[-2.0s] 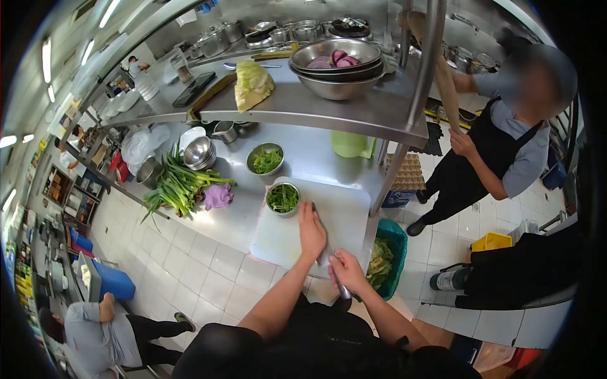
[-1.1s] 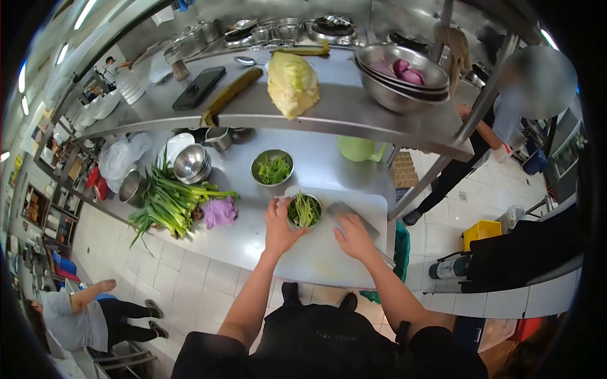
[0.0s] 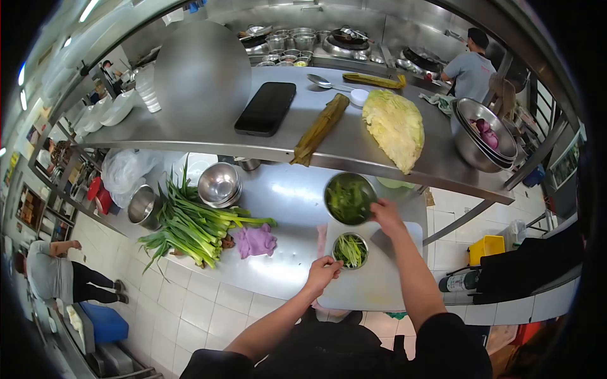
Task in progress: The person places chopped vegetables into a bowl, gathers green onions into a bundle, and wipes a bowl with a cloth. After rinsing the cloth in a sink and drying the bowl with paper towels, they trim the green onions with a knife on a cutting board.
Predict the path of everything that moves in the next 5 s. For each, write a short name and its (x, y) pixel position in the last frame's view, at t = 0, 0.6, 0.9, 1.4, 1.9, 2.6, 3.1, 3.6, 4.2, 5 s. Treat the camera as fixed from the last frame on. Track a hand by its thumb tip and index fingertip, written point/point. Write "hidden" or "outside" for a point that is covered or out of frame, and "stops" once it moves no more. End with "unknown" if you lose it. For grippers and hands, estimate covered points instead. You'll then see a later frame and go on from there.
small steel bowl of sliced greens: (350, 250) (344, 253) (344, 253) (344, 253) (297, 280) (154, 294) (62, 253) (43, 168) (54, 171) hidden
shallow steel mixing bowl: (349, 198) (444, 296) (442, 282) (447, 277) (352, 245) (282, 222) stops
left hand: (341, 257)/(337, 263) (325, 261)/(326, 267) (334, 272)/(335, 281) (329, 263)/(326, 263) (283, 287)/(285, 289) (146, 301)/(150, 304) (60, 259)/(64, 260) (40, 170)/(41, 171) (49, 172)/(51, 172) (126, 259)/(130, 260)
right hand: (369, 203)/(366, 203) (454, 294)/(455, 294) (441, 282)/(442, 282) (458, 273)/(455, 270) (369, 248)/(368, 248) (212, 282)/(215, 287) (93, 258)/(98, 257) (93, 241)/(98, 242) (105, 257)/(110, 262) (154, 302)/(158, 304)

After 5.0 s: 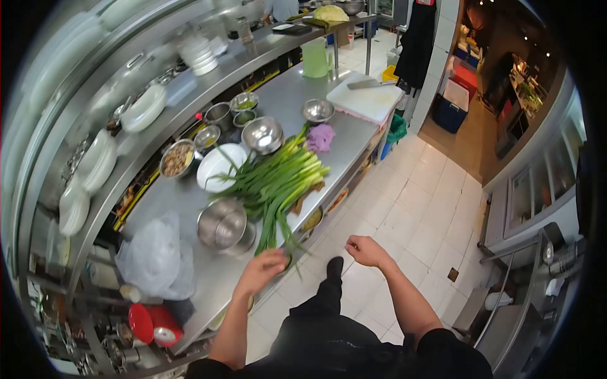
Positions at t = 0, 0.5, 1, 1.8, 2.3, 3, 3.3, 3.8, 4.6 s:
shallow steel mixing bowl: (318, 111) (318, 111) (314, 115) (278, 112) (260, 138) stops
purple cloth: (321, 137) (327, 136) (355, 100) (328, 107) (393, 150) (357, 135) stops
left hand: (281, 263)/(284, 259) (332, 132)/(322, 129) (311, 123)/(308, 130) (282, 115)/(277, 118) (268, 159)/(267, 163) (259, 166)/(257, 168) (273, 126)/(257, 116) (267, 176)/(257, 167) (294, 164)/(273, 153)
right hand: (348, 245)/(349, 246) (413, 191)/(414, 195) (357, 78)/(352, 83) (338, 100)/(337, 101) (386, 139)/(379, 141) (302, 113)/(297, 112) (290, 88)/(286, 84) (310, 139)/(309, 139) (312, 132)/(317, 132)

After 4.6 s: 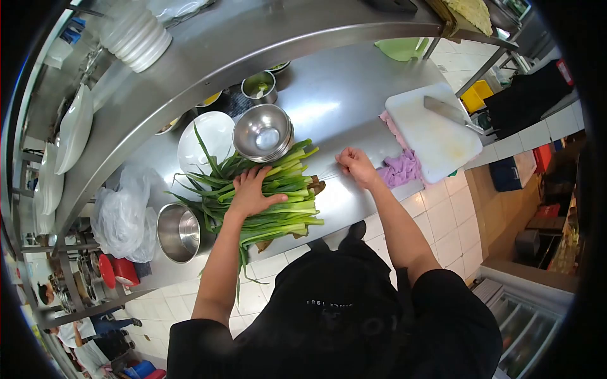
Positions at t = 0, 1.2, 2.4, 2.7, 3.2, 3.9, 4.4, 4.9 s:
bunch of green onions: (266, 197) (257, 201) (255, 203) (255, 197) (254, 195) (253, 202) (252, 193) (249, 193)
brown cloth: (316, 187) (316, 187) (316, 187) (290, 216) (281, 212) (286, 230) (284, 228) (286, 225)
left hand: (283, 198)/(267, 164) (283, 203)/(270, 158) (287, 225)/(286, 178) (283, 211)/(282, 164) (279, 208)/(282, 162) (285, 209)/(282, 166) (277, 193)/(274, 154) (272, 194)/(271, 155)
right hand: (335, 155)/(342, 159) (297, 170)/(289, 157) (315, 202)/(309, 201) (322, 184)/(322, 172) (299, 218)/(303, 209) (308, 231)/(307, 225) (318, 183)/(316, 183) (330, 155)/(331, 156)

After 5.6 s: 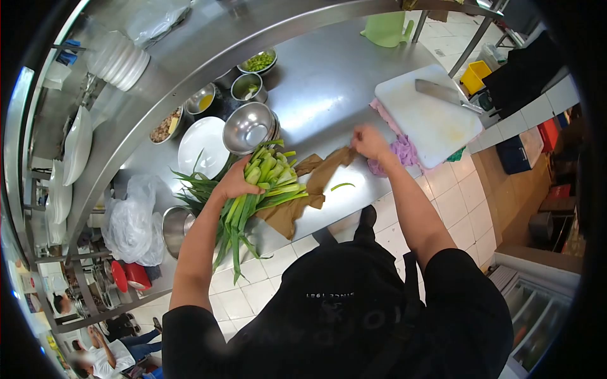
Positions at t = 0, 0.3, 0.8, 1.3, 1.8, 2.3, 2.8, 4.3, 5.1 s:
bunch of green onions: (242, 191) (243, 193) (240, 192) (243, 192) (246, 188) (254, 184) (258, 179) (268, 191) (260, 189)
brown cloth: (305, 189) (312, 181) (307, 188) (333, 149) (346, 99) stops
left hand: (262, 189)/(261, 155) (262, 189)/(261, 156) (262, 190)/(260, 154) (268, 190)/(263, 155) (273, 184)/(265, 149) (282, 177)/(272, 141) (280, 175)/(272, 138) (294, 182)/(278, 144) (297, 156)/(295, 153)
right hand: (353, 142)/(355, 142) (378, 103)/(382, 99) (324, 173)/(323, 165) (356, 127)/(359, 124) (366, 104)/(379, 89) (346, 196)/(348, 187) (296, 175)/(298, 171) (345, 162)/(346, 161) (309, 163)/(312, 163)

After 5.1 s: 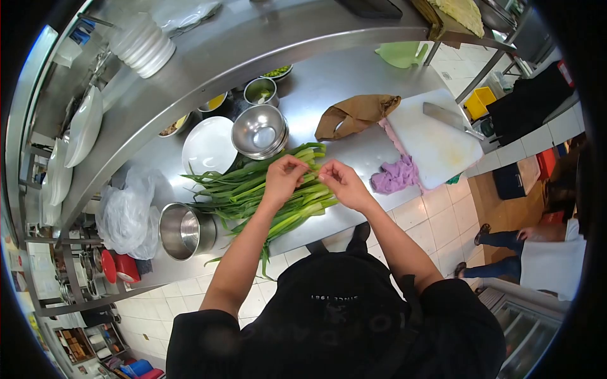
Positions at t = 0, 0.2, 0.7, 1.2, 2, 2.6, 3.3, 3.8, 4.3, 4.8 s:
left hand: (307, 166)/(305, 163) (280, 147)/(291, 152) (308, 172)/(300, 152) (307, 152)/(305, 143) (318, 146)/(308, 157) (320, 162)/(317, 174) (318, 164)/(312, 176) (317, 160)/(317, 173) (314, 152)/(316, 166) (306, 152)/(303, 149)
right hand: (319, 175)/(321, 175) (320, 180)/(327, 187) (373, 156)/(355, 167) (330, 156)/(336, 157) (339, 171)/(314, 179) (346, 168)/(310, 166) (337, 171)/(311, 170) (328, 174)/(310, 169) (330, 178)/(310, 175) (334, 182)/(323, 177)

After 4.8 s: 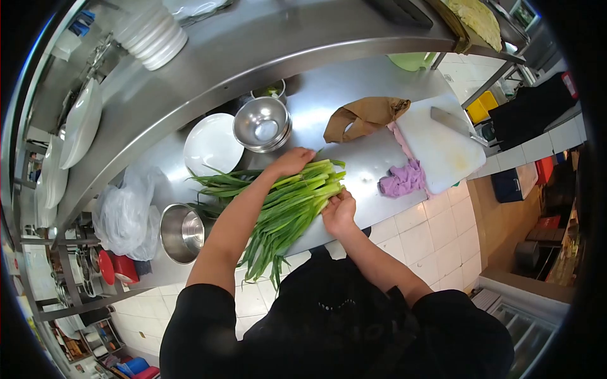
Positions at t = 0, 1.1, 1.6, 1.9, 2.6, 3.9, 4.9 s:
bunch of green onions: (280, 201) (269, 205) (273, 203) (275, 199) (283, 185) (285, 194) (296, 192)
left hand: (315, 153)/(312, 150) (307, 240)/(301, 231) (298, 233)/(297, 225) (299, 219)/(301, 207) (300, 203)/(292, 154) (294, 161)/(290, 145) (300, 184)/(294, 174)
right hand: (344, 185)/(332, 179) (310, 187)/(311, 185) (326, 215)/(323, 211) (320, 231)/(313, 218) (314, 199)/(315, 198) (308, 164)/(302, 165) (313, 185)/(317, 174)

